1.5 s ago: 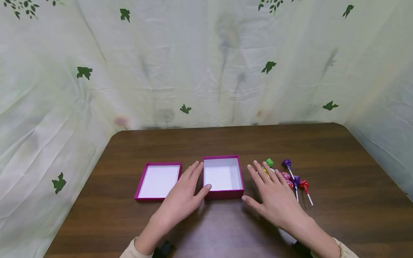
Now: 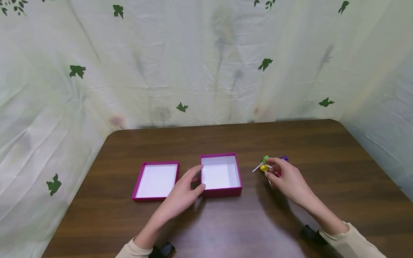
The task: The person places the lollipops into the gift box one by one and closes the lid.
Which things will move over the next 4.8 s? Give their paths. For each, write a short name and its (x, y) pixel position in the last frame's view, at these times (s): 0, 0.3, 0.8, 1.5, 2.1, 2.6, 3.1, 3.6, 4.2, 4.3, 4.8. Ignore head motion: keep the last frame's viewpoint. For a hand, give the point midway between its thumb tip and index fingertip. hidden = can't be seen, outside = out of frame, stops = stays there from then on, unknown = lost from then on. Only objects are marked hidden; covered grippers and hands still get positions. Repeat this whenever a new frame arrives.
yellow lollipop: (265, 168) (264, 168) (260, 172) (258, 173) (256, 174) (256, 174) (248, 171) (239, 166) (223, 165) (221, 164) (215, 162)
right hand: (259, 168) (257, 167) (252, 172) (251, 175) (249, 176) (248, 175) (241, 174) (232, 168) (216, 166) (213, 166) (207, 164)

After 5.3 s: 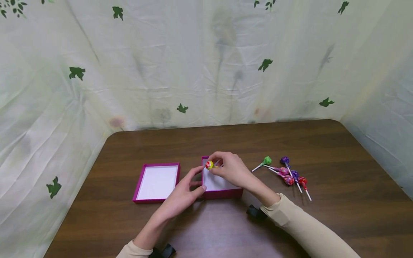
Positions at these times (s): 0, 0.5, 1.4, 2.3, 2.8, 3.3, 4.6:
yellow lollipop: (210, 166) (208, 175) stops
right hand: (203, 166) (202, 170) (203, 174) (204, 172) (203, 170) (203, 170) (223, 166)

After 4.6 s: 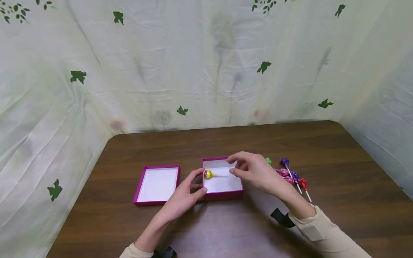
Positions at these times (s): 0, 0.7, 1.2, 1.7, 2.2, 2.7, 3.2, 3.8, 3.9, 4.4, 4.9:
green lollipop: (268, 161) (268, 161) (266, 162) (261, 161) (257, 159) (254, 161) (251, 161) (248, 161) (247, 161) (240, 160) (226, 161)
right hand: (223, 167) (251, 156) (258, 159) (257, 161) (249, 159) (246, 162) (243, 162) (242, 164) (241, 164) (234, 163) (220, 163)

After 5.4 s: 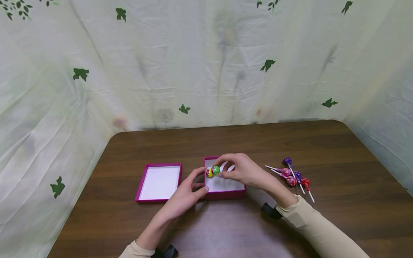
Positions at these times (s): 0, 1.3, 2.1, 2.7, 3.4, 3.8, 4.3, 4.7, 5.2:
green lollipop: (216, 170) (212, 178) stops
right hand: (212, 171) (208, 176) (206, 172) (223, 174) (255, 162) (271, 156) (280, 159) (278, 162) (275, 158)

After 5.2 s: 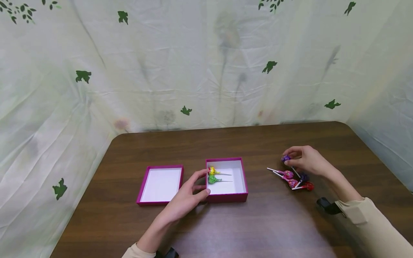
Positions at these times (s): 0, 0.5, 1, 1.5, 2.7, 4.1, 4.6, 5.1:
purple lollipop: (287, 159) (278, 158) (271, 156) (259, 159) (219, 173) (213, 187) stops
right hand: (277, 160) (270, 158) (263, 159) (252, 161) (212, 175) (209, 184) stops

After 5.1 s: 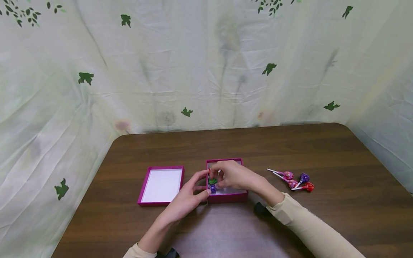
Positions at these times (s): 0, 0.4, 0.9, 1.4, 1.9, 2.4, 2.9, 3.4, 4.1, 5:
purple lollipop: (304, 178) (304, 178) (304, 178) hidden hidden hidden (303, 179) (300, 177) (294, 170) (278, 166)
right hand: (208, 184) (207, 178) (214, 168) (242, 165) (270, 166) (288, 169) (292, 174) (287, 177) (283, 171) (269, 169)

